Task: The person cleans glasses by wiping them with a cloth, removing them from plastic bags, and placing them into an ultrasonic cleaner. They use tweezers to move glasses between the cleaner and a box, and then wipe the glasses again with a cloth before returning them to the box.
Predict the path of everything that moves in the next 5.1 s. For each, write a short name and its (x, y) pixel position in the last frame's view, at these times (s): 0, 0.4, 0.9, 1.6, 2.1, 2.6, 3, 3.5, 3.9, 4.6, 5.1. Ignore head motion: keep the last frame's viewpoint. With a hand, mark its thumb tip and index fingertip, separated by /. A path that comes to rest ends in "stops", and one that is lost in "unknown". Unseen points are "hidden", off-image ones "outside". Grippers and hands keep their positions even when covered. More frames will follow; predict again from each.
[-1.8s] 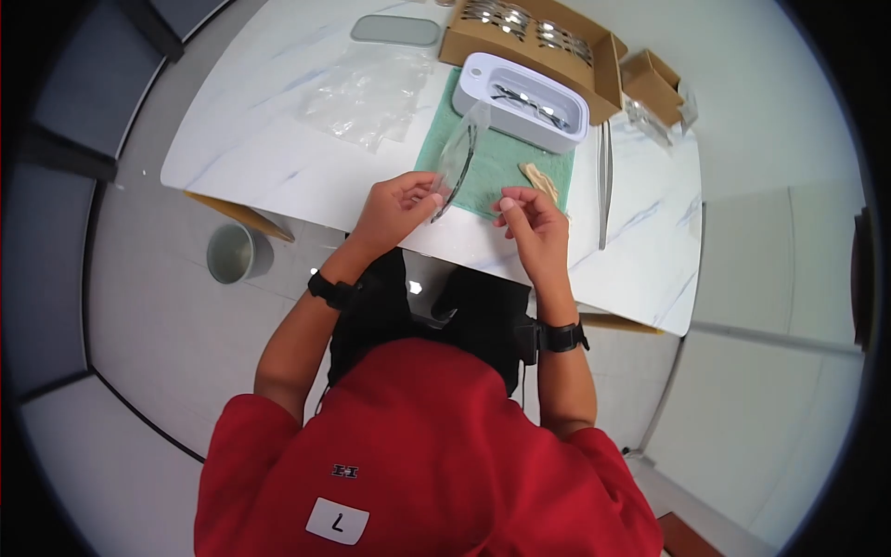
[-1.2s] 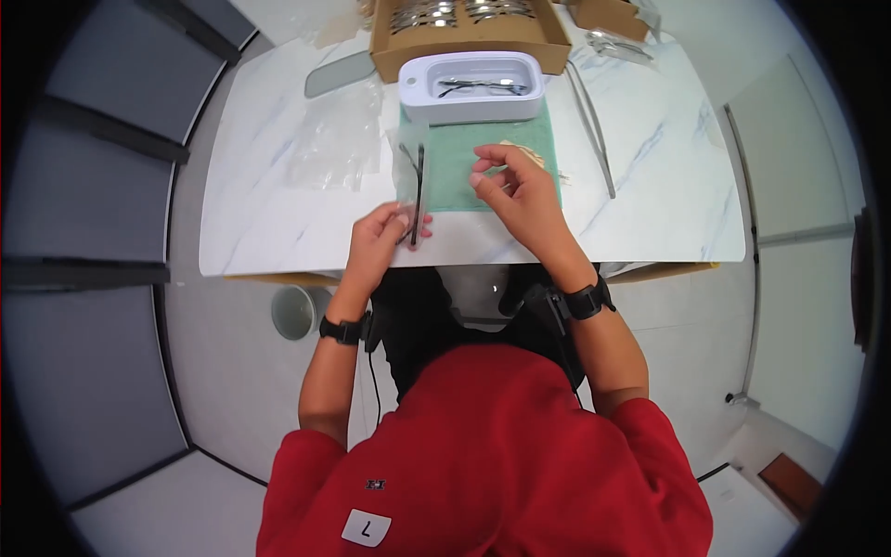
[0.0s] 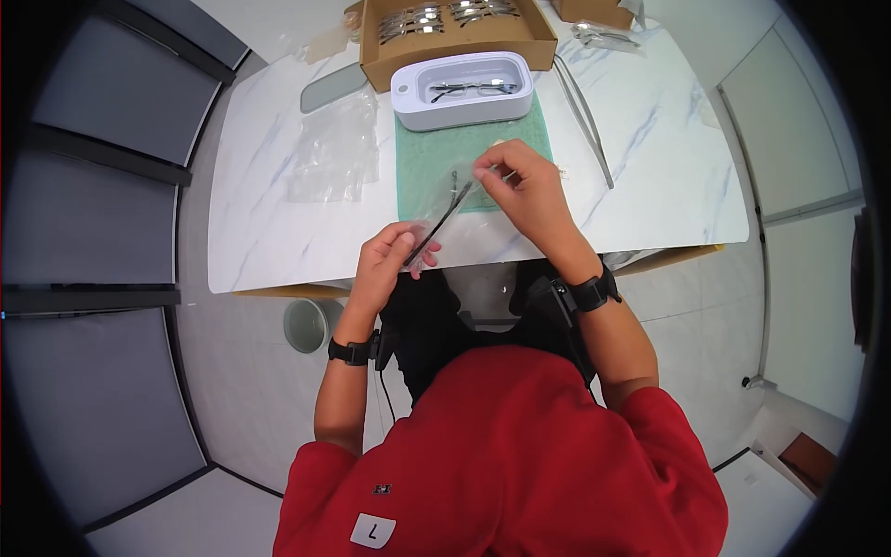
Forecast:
dark glasses in a clear plastic bag: (444, 214) (446, 216) (450, 214) (447, 219) (458, 208) (463, 186) (472, 186) (477, 194) (482, 200) (467, 196) (472, 205)
left hand: (406, 232)/(426, 229) (407, 236)/(425, 230) (404, 236)/(425, 237) (404, 234)/(424, 232) (425, 227)/(438, 221) (431, 228)/(441, 212) (436, 226)/(437, 200) (436, 230)/(423, 193) (427, 229)/(422, 200) (408, 216)/(425, 219) (416, 226)/(434, 234)
right hand: (480, 176)/(485, 168) (480, 175)/(487, 170) (472, 166)/(475, 156) (488, 166)/(485, 166) (472, 167)/(469, 156) (486, 147)/(486, 141) (506, 148)/(498, 137) (527, 186)/(512, 170) (527, 193)/(510, 174) (505, 165)/(505, 171) (503, 171)/(503, 179)

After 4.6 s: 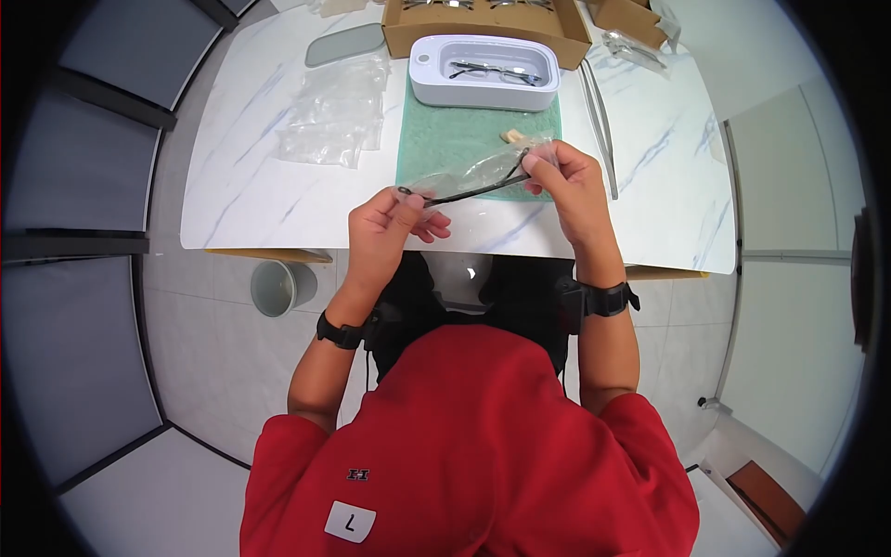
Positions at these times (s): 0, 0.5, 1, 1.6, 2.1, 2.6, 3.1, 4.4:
dark glasses in a clear plastic bag: (471, 181) (474, 190) (474, 186) (464, 184) (469, 184) (483, 196) (527, 178) (634, 64)
left hand: (416, 194)/(430, 199) (421, 206)/(437, 216) (409, 201)/(437, 229) (379, 174)/(436, 196) (416, 189)/(434, 189) (462, 191)/(471, 194) (513, 189)/(518, 153) (465, 223)/(452, 178)
right hand: (526, 159)/(523, 165) (522, 164)/(520, 173) (518, 169)/(515, 127) (514, 169)/(504, 168) (515, 172)/(506, 161) (521, 210)/(518, 195) (612, 178)/(612, 166) (680, 71)/(679, 67)

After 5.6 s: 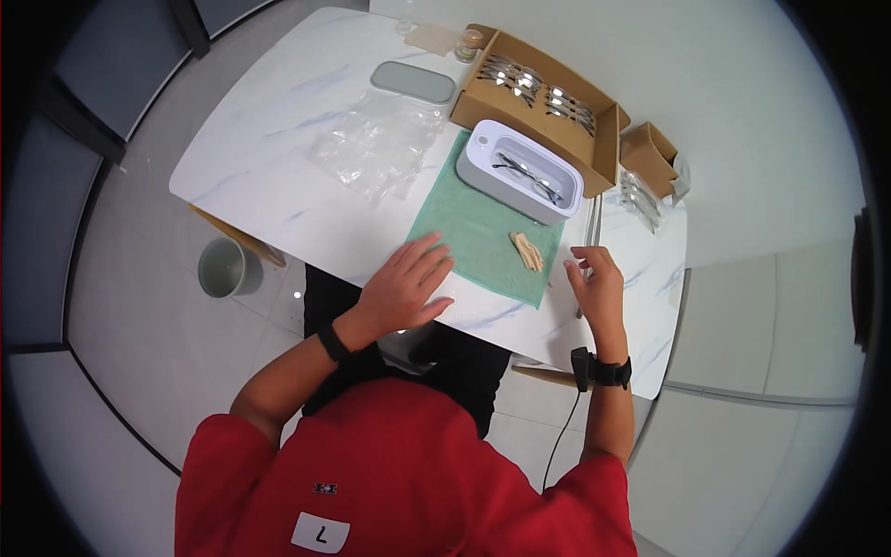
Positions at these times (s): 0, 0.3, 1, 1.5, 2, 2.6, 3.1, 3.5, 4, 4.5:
long metal tweezers: (592, 242) (592, 242) (592, 242) (592, 242) (592, 242) (592, 242) (582, 259) (588, 263) (707, 274) (701, 233)
right hand: (572, 265)/(579, 253) (578, 261)/(585, 249) (607, 250)/(604, 230) (590, 262)/(585, 252) (601, 256)/(594, 242) (597, 263)/(592, 248) (589, 267)/(585, 256) (594, 268)/(590, 257) (699, 253)/(708, 236) (696, 231)/(703, 214)

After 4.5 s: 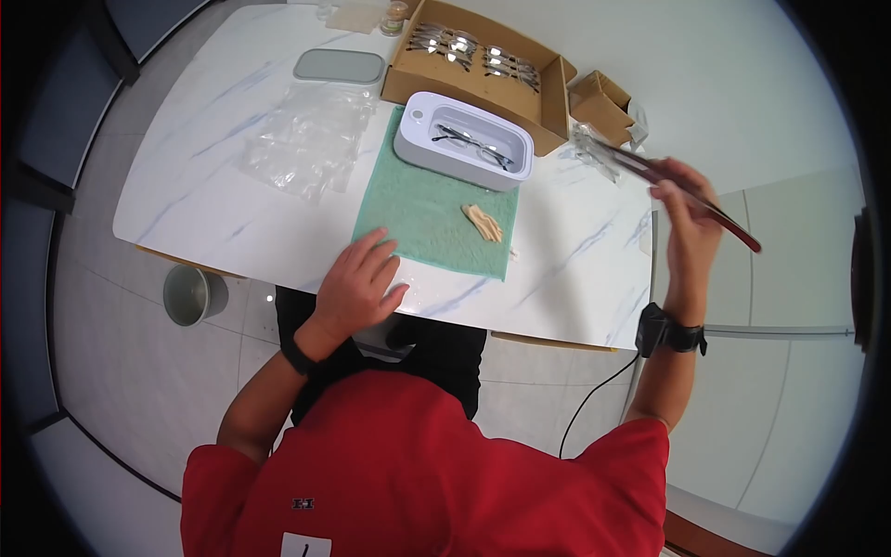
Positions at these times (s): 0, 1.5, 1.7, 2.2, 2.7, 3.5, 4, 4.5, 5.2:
long metal tweezers: (668, 182) (628, 159) (621, 157) (597, 152) (567, 160) (556, 169) (571, 187) (564, 205) (604, 181)
thin dark-framed glasses: (472, 146) (472, 146) (472, 146) (472, 146) (472, 146) (472, 146) (472, 146) (474, 152) (491, 120)
right hand: (663, 182)/(669, 163) (663, 162)/(649, 153) (634, 162)/(627, 147) (574, 152)/(585, 131) (554, 163)/(562, 146) (546, 172)/(555, 154) (555, 189)/(565, 169) (542, 203)/(551, 181) (603, 178)/(605, 168)

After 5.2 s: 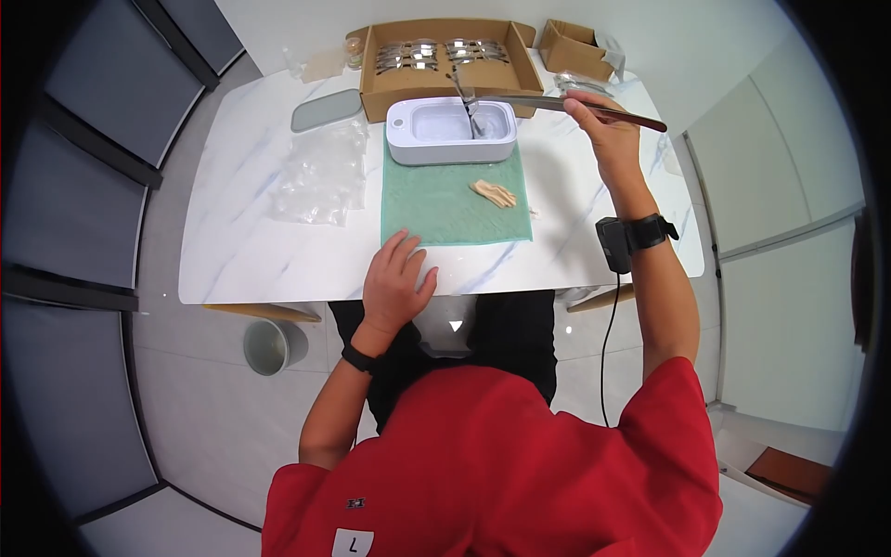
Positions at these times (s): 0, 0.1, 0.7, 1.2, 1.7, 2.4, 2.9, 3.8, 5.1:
long metal tweezers: (568, 106) (573, 104) (561, 149) (500, 181) (552, 158) (519, 35) (504, 36) (546, 17) (541, 65)
thin dark-framed glasses: (466, 102) (467, 101) (444, 155) (443, 175) (451, 178) stops
thin dark-framed glasses, second pair: (477, 58) (477, 58) (477, 58) (477, 58) (477, 58) (477, 58) (477, 58) (495, 43) (459, 129)
right hand: (567, 104)/(568, 96) (572, 103)/(574, 95) (554, 156)/(553, 136) (481, 193)/(474, 174) (533, 186)/(528, 153) (506, 42)/(512, 27) (496, 45)/(499, 33) (540, 20)/(542, 15) (548, 73)/(543, 53)

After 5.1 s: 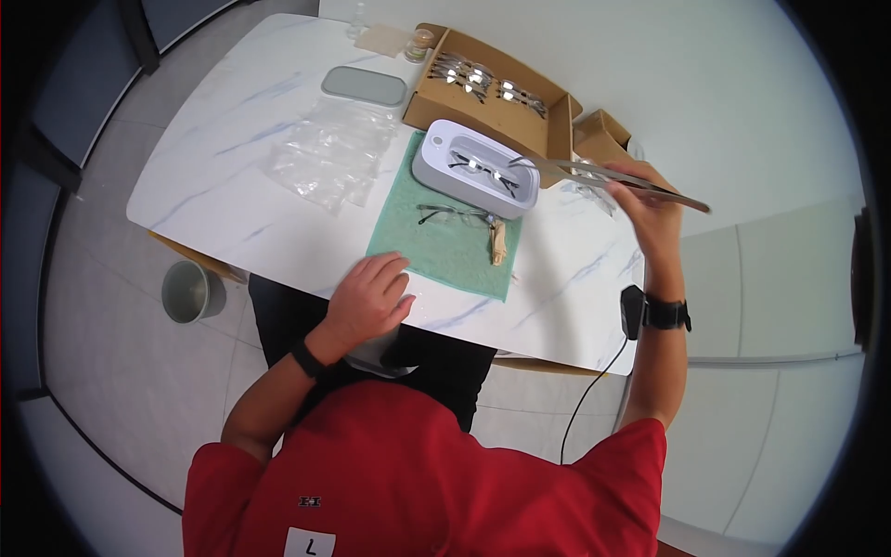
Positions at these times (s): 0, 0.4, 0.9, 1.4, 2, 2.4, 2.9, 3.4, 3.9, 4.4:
long metal tweezers: (615, 178) (633, 263) (569, 230) (554, 235) (558, 241) stops
right hand: (612, 184)/(617, 165) (621, 251)/(635, 240) (561, 230)/(574, 218) (556, 253)/(557, 231) (557, 257)/(559, 247) (559, 264)/(562, 260) (561, 261)/(562, 257) (533, 265)/(537, 262) (497, 276)/(506, 285) (512, 270)/(516, 282)

